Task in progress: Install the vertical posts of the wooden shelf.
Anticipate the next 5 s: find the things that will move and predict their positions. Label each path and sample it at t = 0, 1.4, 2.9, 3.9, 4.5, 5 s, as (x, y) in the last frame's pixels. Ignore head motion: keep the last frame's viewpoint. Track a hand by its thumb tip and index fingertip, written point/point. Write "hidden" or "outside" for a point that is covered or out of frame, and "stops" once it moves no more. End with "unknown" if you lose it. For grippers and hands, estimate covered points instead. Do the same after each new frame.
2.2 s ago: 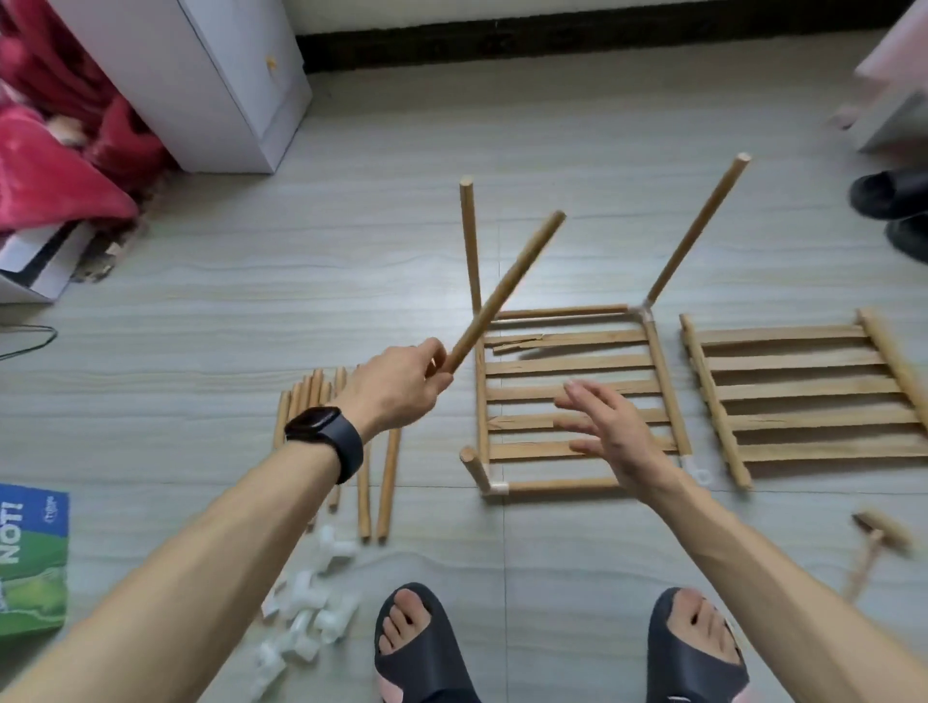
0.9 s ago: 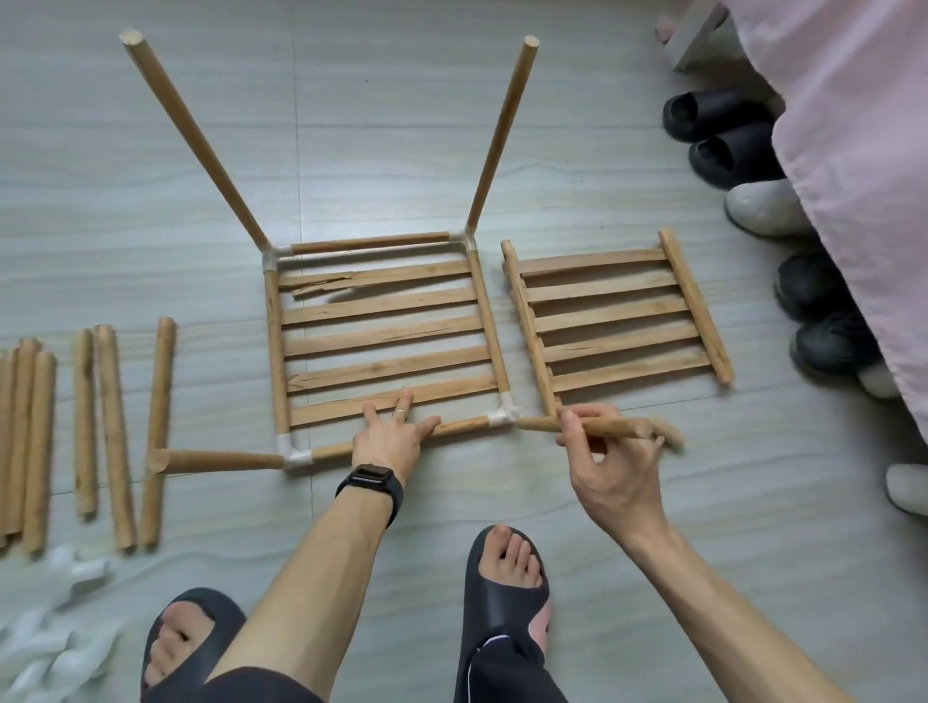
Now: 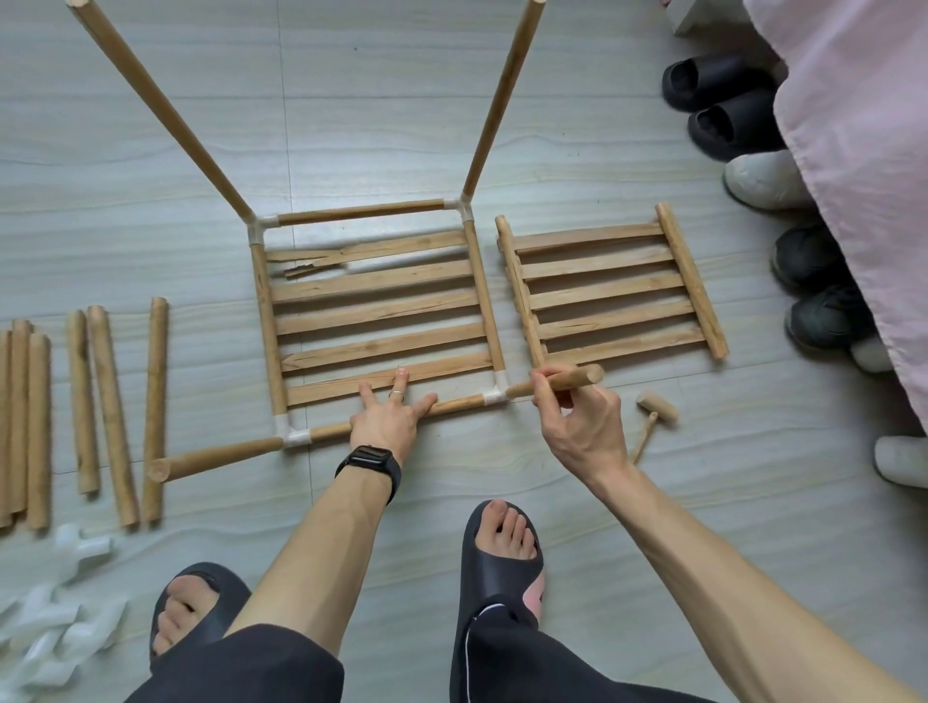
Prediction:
slatted shelf frame with white corner joints: (377, 319) (319, 252) (346, 275) (364, 265) (346, 267) (347, 265)
long wooden post: (554, 383) (380, 23) (164, 76) (179, 73) (136, 94) (131, 90)
long wooden post: (218, 457) (488, 248) (431, 64) (434, 58) (389, 47) (393, 38)
long wooden post: (164, 110) (179, 325) (469, 321) (428, 388) (432, 385) (429, 378)
long wooden post: (502, 99) (34, 16) (134, 332) (165, 332) (156, 345) (184, 358)
left hand: (390, 410)/(435, 388) (150, 267)/(179, 253) (139, 296)/(132, 295) (228, 355)/(237, 375) (248, 373)/(249, 388) (253, 378)/(256, 390)
right hand: (538, 376)/(539, 375) (388, 326)/(430, 292) (448, 238)/(463, 292) (328, 412)/(313, 357) (327, 415)/(313, 355) (325, 407)/(313, 353)

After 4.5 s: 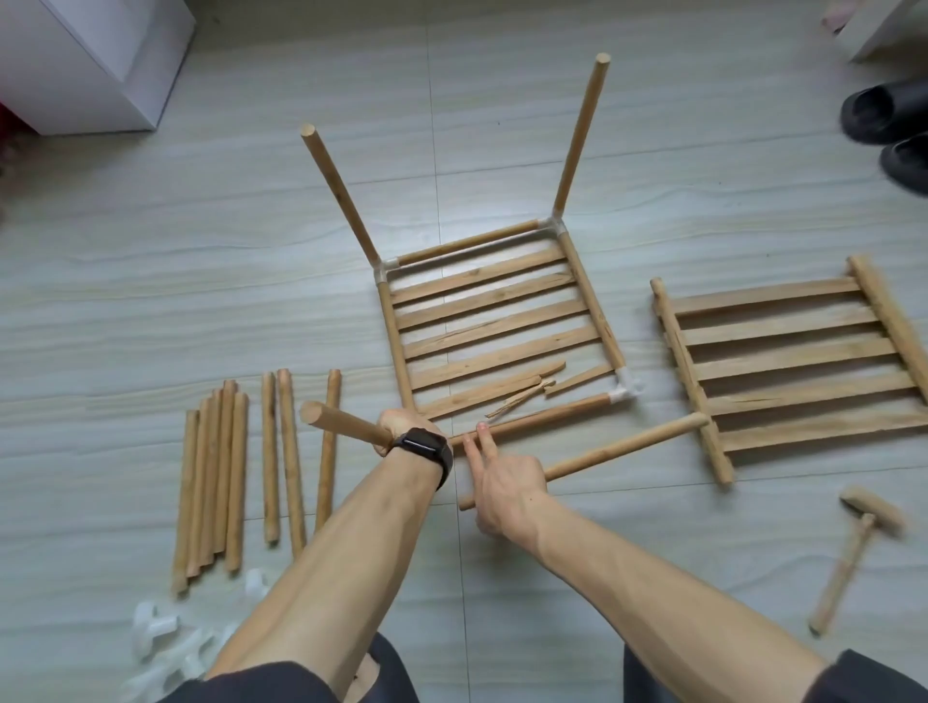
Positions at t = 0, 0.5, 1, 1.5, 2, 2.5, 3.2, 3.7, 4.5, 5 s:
long wooden post: (342, 197) (344, 193) (332, 192) (308, 205) stops
long wooden post: (581, 138) (576, 129) (576, 131) (617, 177) stops
long wooden post: (586, 461) (588, 451) (571, 470) (335, 484) (321, 500) (379, 505) stops
long wooden post: (355, 426) (383, 434) (232, 517) (238, 492) (210, 495) stops
short wooden post: hidden hidden hidden hidden (225, 447) (356, 440) (464, 436) (442, 448) (366, 438) (351, 443)
left hand: (411, 441)/(414, 458) (414, 445)/(414, 455) (406, 412)/(404, 419) (330, 400)/(328, 379) (242, 488)/(221, 489) (352, 468)/(352, 460) (413, 448)/(410, 433) (408, 453)/(405, 437) (320, 383)/(360, 402) (306, 393)/(361, 434)
right hand: (480, 487)/(465, 423) (478, 478)/(465, 420) (467, 477)/(463, 428) (350, 400)/(381, 386) (349, 532)/(361, 472) (367, 440)/(386, 441) (472, 418)/(467, 431) (436, 437)/(441, 446) (472, 461)/(488, 409) (473, 490)/(476, 429)

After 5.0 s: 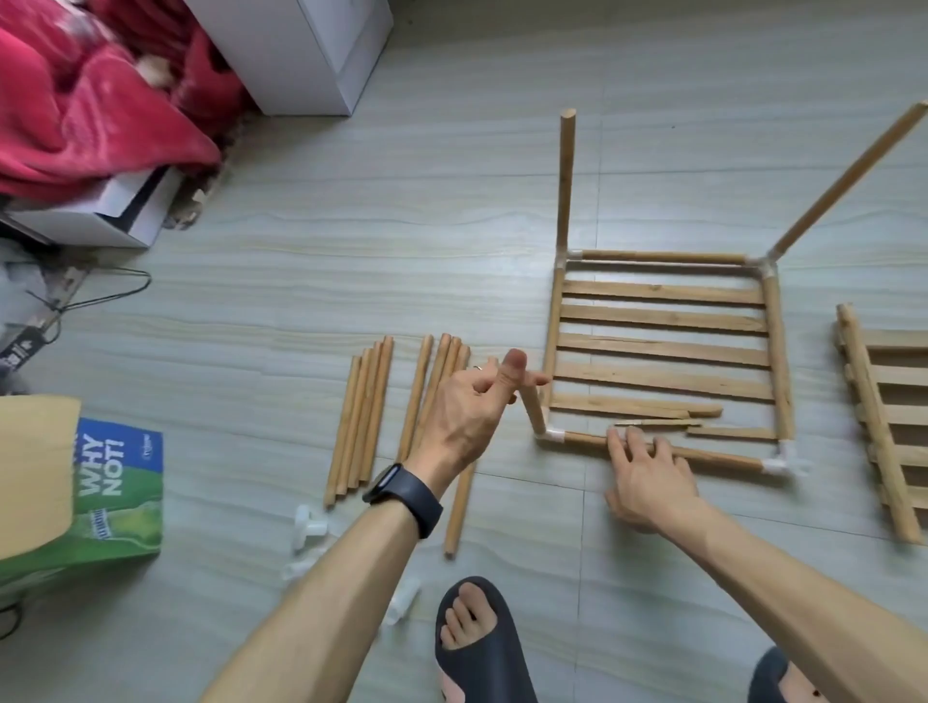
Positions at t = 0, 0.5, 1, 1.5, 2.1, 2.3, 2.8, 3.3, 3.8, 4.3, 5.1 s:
slatted shelf frame with white corner joints: (664, 357) (664, 357) (664, 357) (664, 357) (664, 357) (664, 357) (656, 348) (649, 372) (649, 377) (655, 401) (655, 404)
long wooden post: (566, 183) (566, 183) (566, 183) (566, 183) (566, 183) (566, 183) (573, 180) (541, 213) (535, 216) (536, 233) (543, 237)
long wooden post: (848, 180) (848, 180) (848, 180) (848, 180) (848, 180) (848, 180) (927, 167) (869, 186) (830, 191) (819, 224) (815, 237)
short wooden post: (531, 403) (521, 477) stops
short wooden post: (376, 410) (383, 397) (458, 250) outside outside outside (924, 450) outside outside outside (919, 547)
left hand: (516, 347)/(544, 396) (387, 451)/(372, 450) (446, 330)/(440, 325) (914, 457)/(853, 492) (665, 446)/(670, 445) (661, 447)/(668, 447) (661, 442)/(672, 438) (665, 472)/(675, 466) (659, 477)/(679, 465) (675, 527)/(666, 512) (504, 307)/(497, 301)
right hand: (607, 481)/(615, 424) (589, 496)/(610, 425) (612, 433)/(631, 403) (899, 460)/(890, 470) (902, 464)/(876, 479) (863, 452)/(828, 460) (840, 441)/(814, 449) (841, 469)/(829, 491) (853, 465)/(830, 484) (850, 504)/(820, 514) (638, 494)/(653, 501)

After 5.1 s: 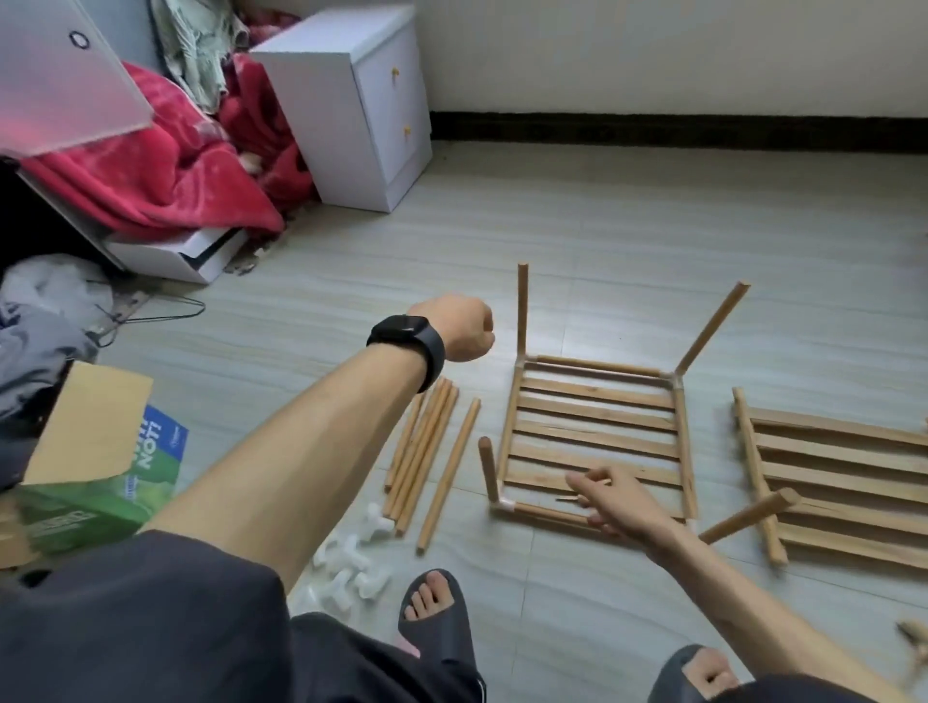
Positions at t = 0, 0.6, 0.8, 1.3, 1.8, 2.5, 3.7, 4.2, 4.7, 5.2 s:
white plastic corner connector: hidden (373, 518) (378, 525) (394, 387) (498, 383) (490, 426) (499, 434) (494, 429) stops
left hand: (489, 329)/(485, 330) (370, 521)/(353, 498) (379, 524)/(375, 513) (400, 400)/(394, 378) (488, 372)/(488, 365) (487, 415)/(487, 420) (494, 428)/(490, 425) (481, 420)/(487, 425) (369, 531)/(364, 518) (347, 548)/(364, 543)
right hand: (565, 472)/(579, 487) (453, 440)/(464, 450) (453, 439)/(463, 450) (447, 398)/(467, 395) (517, 375)/(505, 395) (507, 420)/(497, 439) (509, 426)/(503, 447) (504, 400)/(512, 397) (450, 448)/(453, 434) (447, 452)/(462, 444)

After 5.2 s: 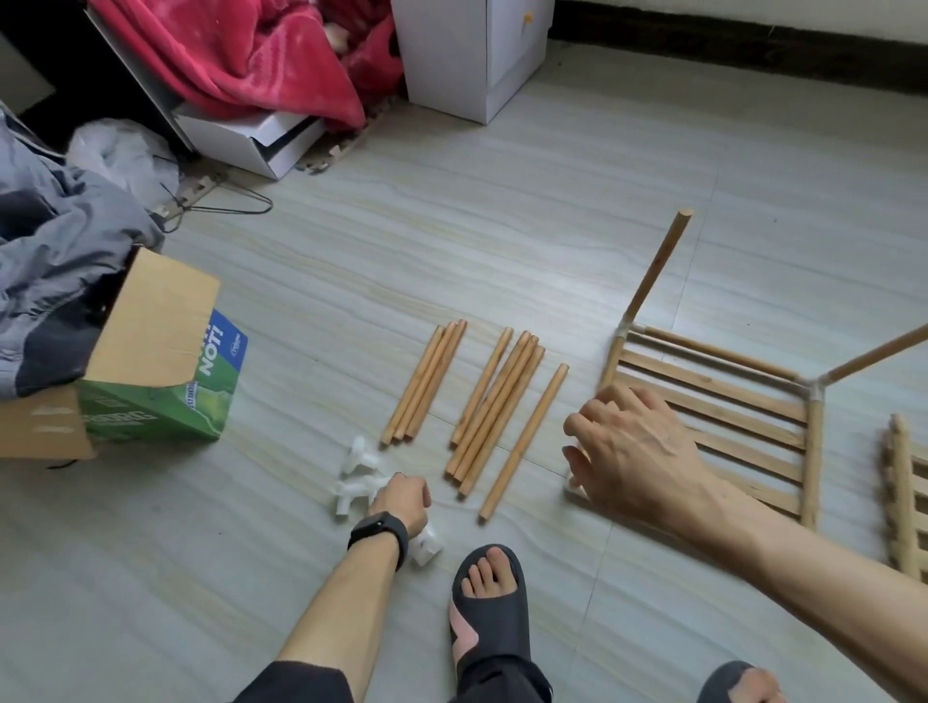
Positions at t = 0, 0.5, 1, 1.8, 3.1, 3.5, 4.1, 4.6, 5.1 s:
white plastic corner connector: hidden (577, 322) (744, 267) (723, 213) (702, 199) (698, 202) (700, 206) stops
left hand: (408, 503)/(426, 502) (559, 299)/(553, 279) (735, 245)/(721, 245) (716, 220)/(707, 205) (696, 180)/(698, 195) (691, 181)/(699, 193) (692, 185)/(695, 205) (692, 189)/(696, 211) (599, 261)/(597, 257)
right hand: (563, 442)/(575, 432) (626, 343)/(618, 319) (788, 255)/(780, 258) (725, 228)/(737, 202) (710, 197)/(717, 194) (712, 192)/(711, 182) (708, 202)/(711, 200) (709, 205)/(712, 205) (715, 270)/(704, 278)

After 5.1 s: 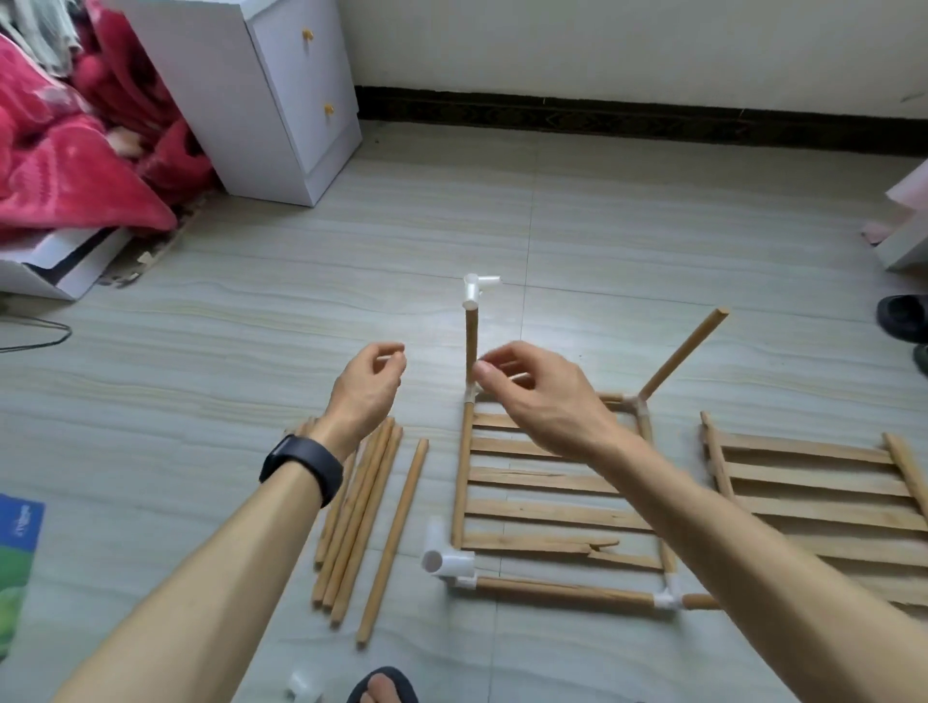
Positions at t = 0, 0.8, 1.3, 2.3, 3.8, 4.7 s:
short wooden post: (700, 602) (700, 602) (700, 602) (700, 602) (700, 602) (722, 598)
white plastic corner connector: hidden hidden (299, 633) (910, 559) (810, 594) (823, 585)
left hand: (399, 351)/(403, 344) (307, 691)/(318, 665) (279, 627)/(284, 607) (888, 538)/(881, 517) (825, 642)/(805, 563) (759, 606)/(743, 602)
right hand: (473, 362)/(475, 364) (416, 544)/(404, 525) (408, 564)/(403, 531) outside/(901, 525) (838, 595)/(809, 623) (785, 586)/(860, 635)

